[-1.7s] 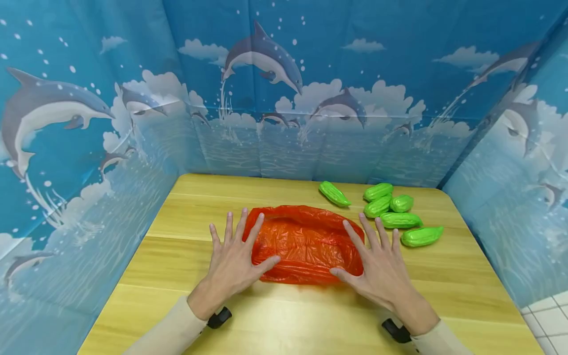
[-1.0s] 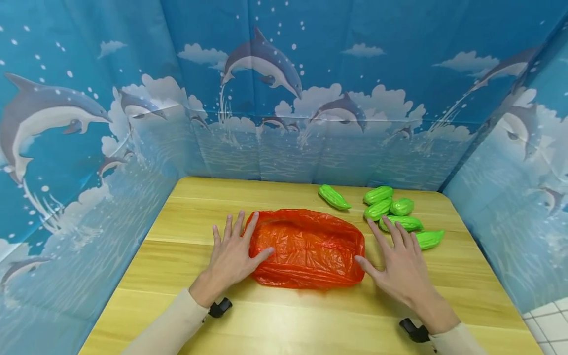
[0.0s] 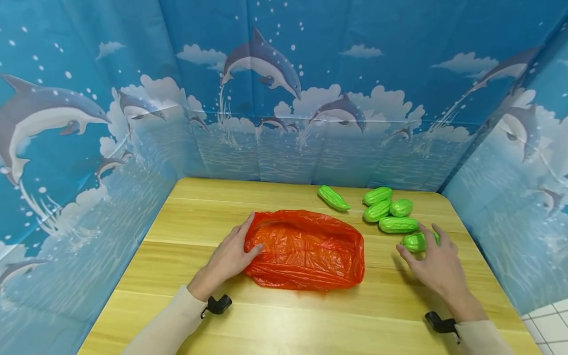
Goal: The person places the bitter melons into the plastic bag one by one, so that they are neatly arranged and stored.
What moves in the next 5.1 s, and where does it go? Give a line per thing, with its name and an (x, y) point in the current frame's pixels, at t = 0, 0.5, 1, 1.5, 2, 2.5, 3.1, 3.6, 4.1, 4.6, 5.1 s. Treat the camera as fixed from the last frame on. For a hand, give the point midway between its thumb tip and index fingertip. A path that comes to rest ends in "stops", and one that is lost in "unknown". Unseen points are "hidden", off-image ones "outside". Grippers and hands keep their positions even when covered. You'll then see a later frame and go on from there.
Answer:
green bitter melon: (419, 242) (418, 242) (420, 242) (424, 245) (426, 245) (427, 245) (427, 240) (417, 235) (397, 234) (363, 234) (334, 235)
right hand: (418, 234) (425, 235) (427, 235) (428, 237) (430, 238) (431, 238) (433, 232) (422, 227) (401, 226) (369, 227) (339, 225)

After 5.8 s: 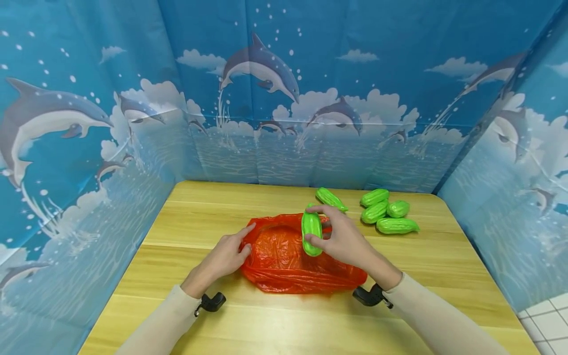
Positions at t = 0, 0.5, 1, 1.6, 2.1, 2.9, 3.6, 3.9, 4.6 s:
green bitter melon: (311, 233) (298, 234) (283, 239) (271, 249) (264, 249) stops
right hand: (315, 225) (301, 224) (286, 224) (276, 240) (271, 241) (274, 240) (291, 218) (307, 205) (355, 194)

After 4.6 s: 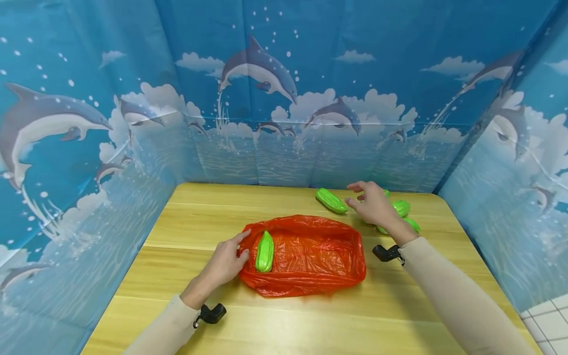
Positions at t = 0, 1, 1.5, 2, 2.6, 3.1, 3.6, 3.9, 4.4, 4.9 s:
green bitter melon: (400, 208) (400, 208) (400, 208) (401, 207) (401, 208) (401, 208) (402, 208) (406, 205) (412, 198) (398, 202)
right hand: (354, 194) (409, 193) (413, 198) (410, 201) (409, 202) (410, 203) (413, 202) (417, 200) (424, 194) (410, 197)

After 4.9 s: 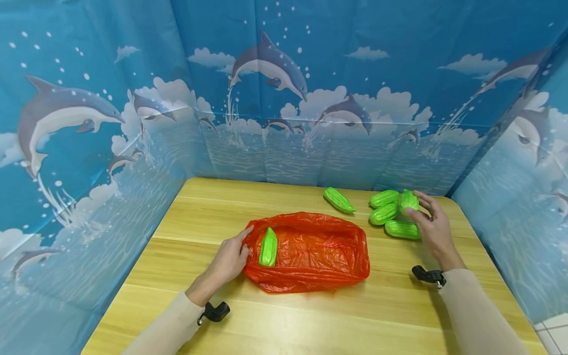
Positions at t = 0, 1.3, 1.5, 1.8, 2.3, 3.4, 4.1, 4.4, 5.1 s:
green bitter melon: (408, 204) (386, 203) (382, 203) (377, 207) (369, 208) (339, 218) (316, 226) (310, 228) (304, 234)
right hand: (421, 199) (400, 199) (397, 200) (391, 202) (380, 199) (349, 209) (324, 216) (318, 217) (310, 225)

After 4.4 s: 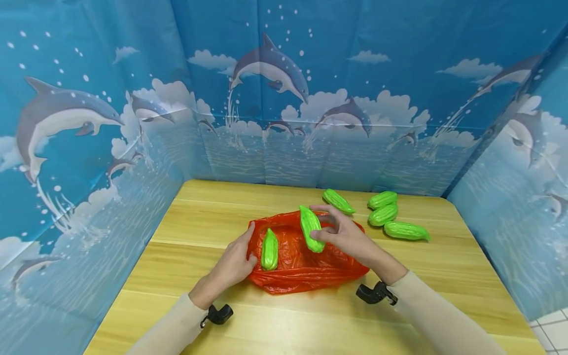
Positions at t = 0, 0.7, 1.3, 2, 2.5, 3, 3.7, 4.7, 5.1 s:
green bitter melon: (311, 230) (305, 236) (299, 240) (296, 242) (293, 244) (288, 250) stops
right hand: (320, 219) (312, 227) (304, 232) (301, 233) (298, 236) (299, 239) (304, 236) (316, 211) (325, 204)

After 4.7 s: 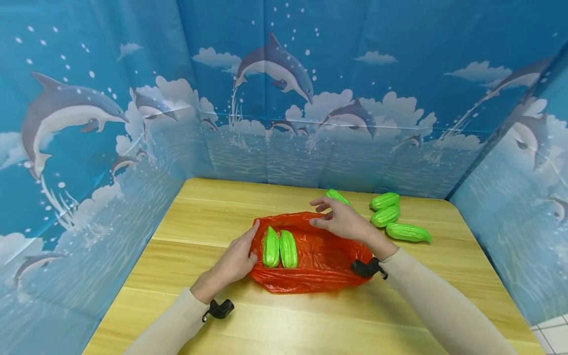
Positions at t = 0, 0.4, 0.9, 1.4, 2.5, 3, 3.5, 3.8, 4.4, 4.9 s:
green bitter melon: (338, 198) (338, 198) (338, 198) (338, 198) (340, 203) (341, 204) (343, 205) (346, 205) (353, 203) (353, 200)
right hand: (318, 212) (327, 205) (341, 196) (347, 196) (349, 202) (353, 204) (355, 205) (358, 205) (362, 202) (365, 199)

